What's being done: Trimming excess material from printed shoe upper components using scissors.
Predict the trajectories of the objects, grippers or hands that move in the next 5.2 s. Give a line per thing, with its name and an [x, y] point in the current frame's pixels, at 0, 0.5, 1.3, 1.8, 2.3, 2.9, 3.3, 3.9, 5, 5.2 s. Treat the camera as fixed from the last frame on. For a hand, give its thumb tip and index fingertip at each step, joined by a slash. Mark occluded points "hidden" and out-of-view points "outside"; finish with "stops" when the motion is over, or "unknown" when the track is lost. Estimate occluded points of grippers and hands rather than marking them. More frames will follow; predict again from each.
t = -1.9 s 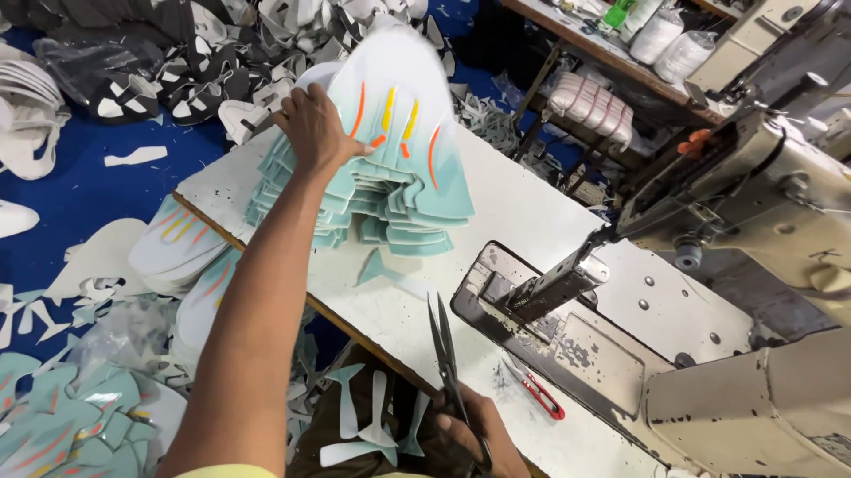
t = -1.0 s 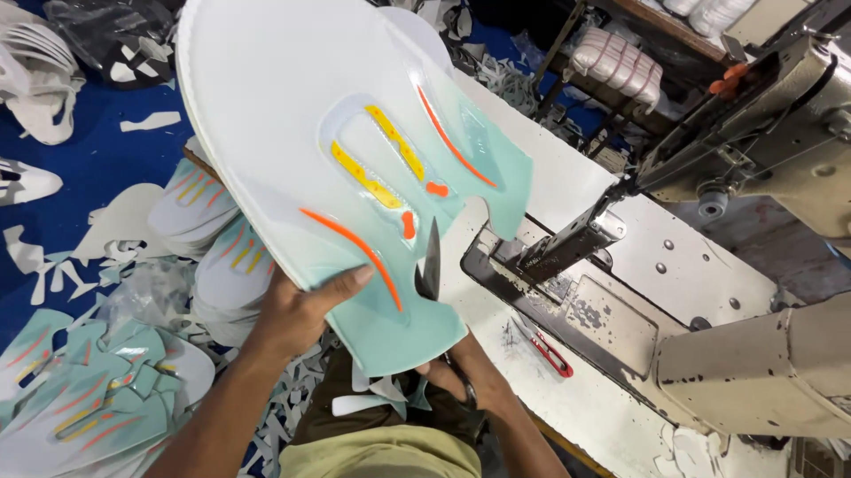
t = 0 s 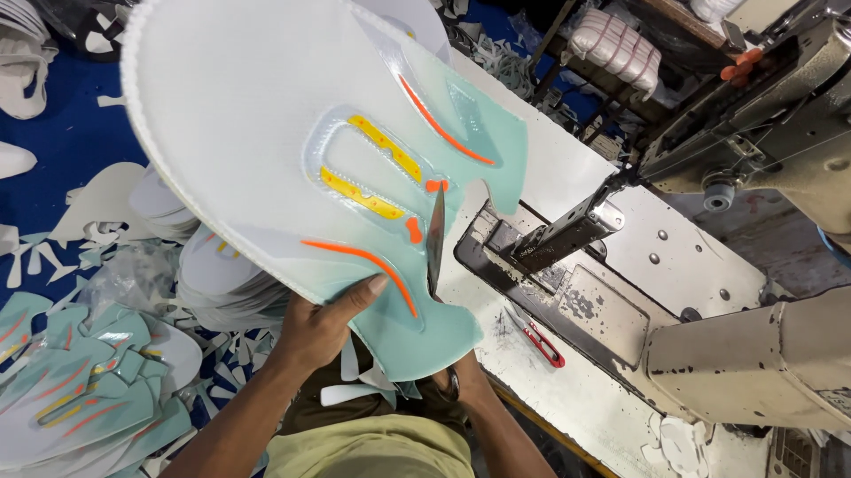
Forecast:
large black scissors: [433, 263] [432, 253] [441, 291] [431, 300] [430, 301] [440, 301] [440, 300] [427, 274] [403, 234] [414, 230]
white and mint shoe upper: [354, 159] [353, 166] [424, 184] [419, 195] [418, 218] [424, 240] [423, 243] [403, 275] [410, 253] [418, 252]
left hand: [376, 287]/[380, 269] [373, 290]/[377, 271] [364, 287]/[370, 255] [355, 263]/[360, 236] [360, 268]/[368, 250] [369, 283]/[379, 263] [370, 297]/[377, 266] [379, 264]/[385, 243] [342, 253]/[335, 217] [349, 264]/[339, 229]
right hand: [435, 321]/[418, 311] [403, 325]/[404, 294] [428, 351]/[421, 329] [418, 358]/[413, 346] [415, 361]/[411, 347] [415, 348]/[408, 340] [419, 341]/[415, 328] [413, 337]/[404, 330] [388, 319]/[381, 302] [381, 323]/[377, 307]

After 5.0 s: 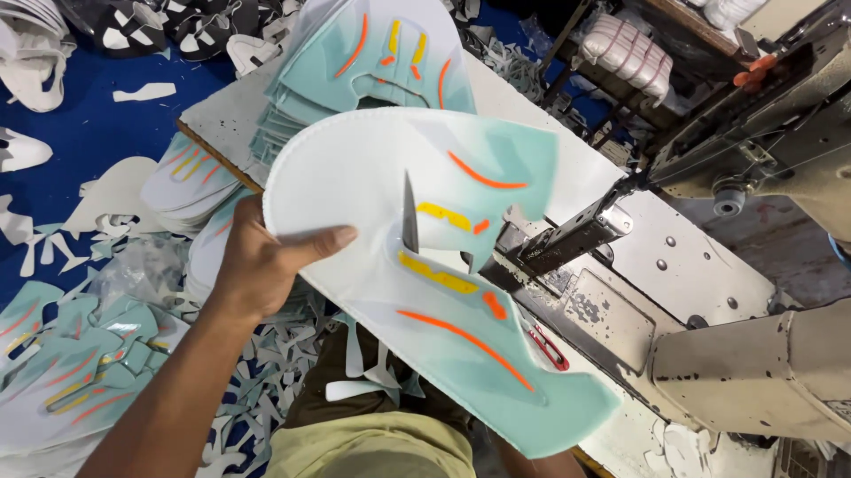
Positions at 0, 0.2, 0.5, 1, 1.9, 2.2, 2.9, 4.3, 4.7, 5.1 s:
large black scissors: [411, 228] [422, 224] [422, 225] [424, 230] [419, 247] [396, 260] [416, 253] [420, 235] stops
white and mint shoe upper: [419, 246] [425, 245] [424, 244] [430, 247] [423, 243] [409, 242] [398, 242] [409, 249] [410, 253] [406, 262]
left hand: [352, 244]/[345, 208] [358, 254]/[349, 220] [359, 261]/[350, 233] [365, 262]/[356, 233] [368, 282]/[364, 250] [363, 272]/[361, 236] [360, 256]/[349, 228] [377, 268]/[366, 235] [373, 272]/[362, 232] [366, 281]/[364, 237]
right hand: [394, 312]/[387, 296] [387, 316]/[383, 300] [389, 322]/[384, 318] [392, 332]/[387, 341] [424, 336]/[412, 324] [423, 348]/[412, 343] [426, 348]/[410, 345] [434, 312]/[430, 291] [440, 302]/[436, 283] [448, 314]/[441, 297]

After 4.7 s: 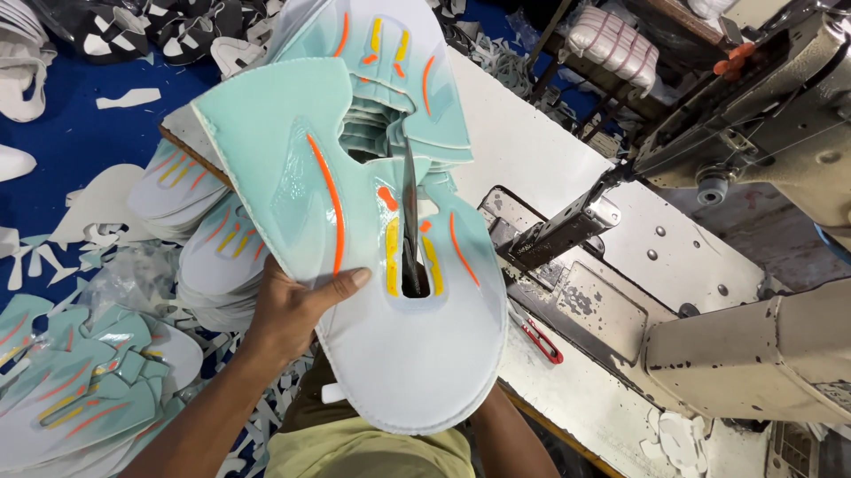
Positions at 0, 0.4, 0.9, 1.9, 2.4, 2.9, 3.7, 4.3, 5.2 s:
large black scissors: [411, 236] [414, 238] [423, 262] [426, 314] [453, 325] [434, 286] [436, 260] [445, 254] [437, 278]
white and mint shoe upper: [396, 259] [389, 268] [362, 310] [78, 392] stops
white and mint shoe upper: [388, 42] [388, 42] [388, 42] [388, 42] [394, 38] outside [383, 145] [373, 159] [401, 178]
left hand: [362, 278]/[349, 238] [355, 287]/[352, 243] [325, 298]/[328, 221] unknown
right hand: [433, 304]/[429, 285] [442, 315]/[435, 298] [450, 351]/[445, 337] [419, 350]/[421, 347] [443, 366]/[444, 364] [421, 326]/[419, 306] [417, 356]/[416, 322] [424, 349]/[422, 347] [423, 336]/[425, 325]

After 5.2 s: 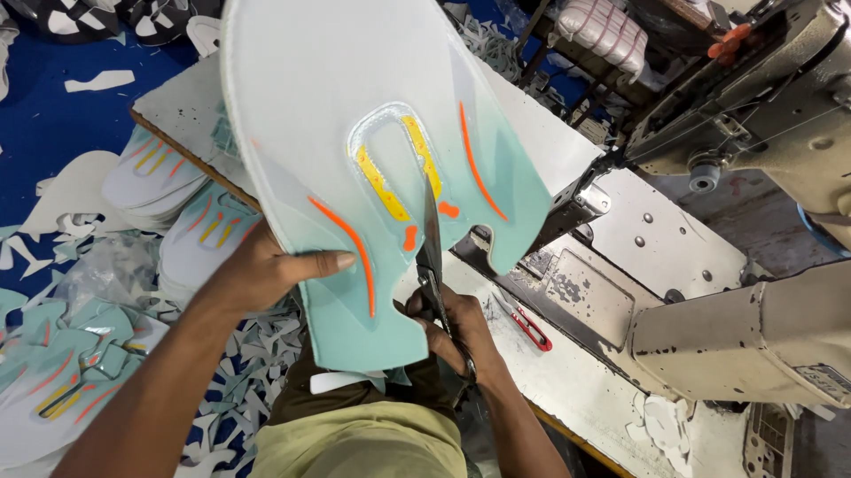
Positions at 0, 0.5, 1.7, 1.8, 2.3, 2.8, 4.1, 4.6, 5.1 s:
large black scissors: [429, 266] [421, 285] [426, 286] [428, 286] [416, 300] [415, 256] [415, 216] [414, 224] [408, 223]
white and mint shoe upper: [391, 166] [403, 184] [407, 216] [412, 226] [394, 240] [394, 254] [421, 237] [416, 242] [419, 233]
left hand: [346, 261]/[350, 234] [344, 231]/[345, 194] [362, 244]/[376, 198] [365, 248]/[378, 201] [365, 245]/[369, 208] [375, 247]/[380, 220] [357, 265]/[346, 220] [358, 274]/[344, 229] [360, 289]/[346, 254]
right hand: [416, 324]/[417, 312] [410, 344]/[408, 322] [407, 334]/[405, 331] [407, 332]/[403, 324] [398, 342]/[397, 334] [395, 333]/[390, 311] [375, 310]/[370, 325] [395, 333]/[390, 319] [394, 330]/[383, 335]

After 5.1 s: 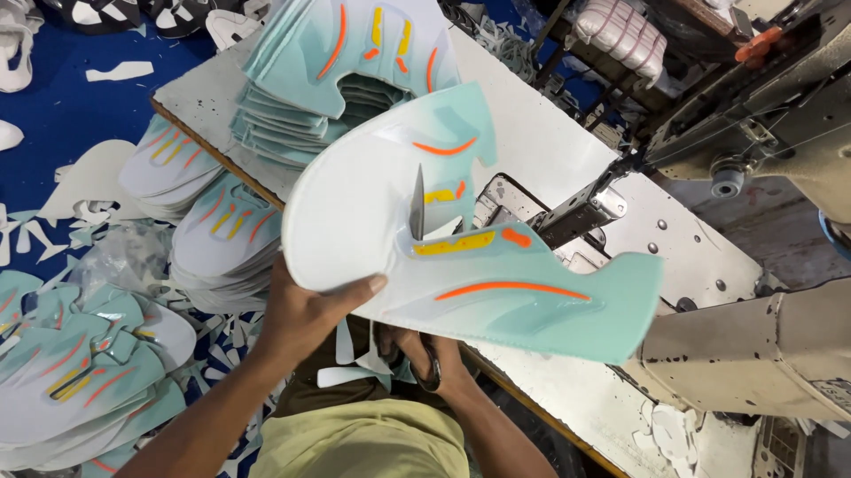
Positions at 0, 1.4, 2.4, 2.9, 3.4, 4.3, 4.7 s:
large black scissors: [418, 220] [420, 225] [420, 221] [432, 217] [427, 235] [435, 251] [431, 252]
white and mint shoe upper: [432, 228] [398, 207] [388, 224] [396, 240] [401, 252] [400, 277] [391, 277]
left hand: [370, 284]/[357, 249] [377, 267]/[364, 232] [376, 259]/[362, 218] [388, 278]/[375, 234] [382, 290]/[371, 239] [347, 292]/[356, 213] [338, 290]/[344, 216]
right hand: [401, 327]/[389, 332] [418, 340]/[413, 319] [439, 315]/[433, 286] [464, 298]/[448, 276] [468, 309]/[452, 292] [466, 315]/[446, 302] [466, 313]/[443, 301]

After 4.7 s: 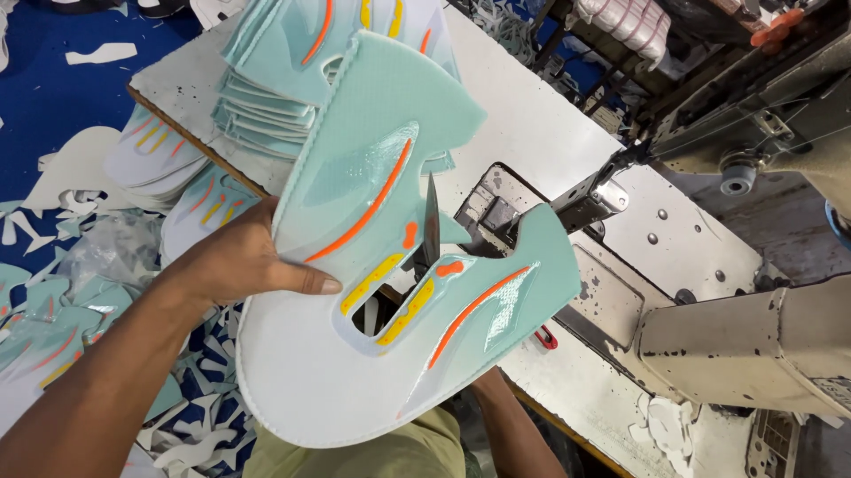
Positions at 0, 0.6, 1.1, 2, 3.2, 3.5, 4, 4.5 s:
large black scissors: [429, 246] [425, 248] [416, 249] [388, 284] [428, 243] [425, 259] [442, 235] [435, 242]
white and mint shoe upper: [383, 289] [366, 298] [350, 299] [161, 358] [60, 374] stops
white and mint shoe upper: [379, 16] [379, 16] [379, 16] [379, 16] [305, 47] [315, 98] [347, 128] [345, 146]
left hand: [331, 293]/[338, 214] [318, 298]/[325, 208] [308, 298]/[315, 207] [124, 364]/[128, 300] [312, 193]/[304, 144] [328, 234]/[328, 199] [371, 264]/[371, 247] [370, 278]/[371, 254]
right hand: [464, 308]/[442, 295] [459, 339]/[439, 317] [458, 332]/[431, 316] [417, 321]/[401, 341] [419, 293]/[420, 285] [419, 345]/[412, 309] [422, 331]/[419, 304] [440, 309]/[426, 298]

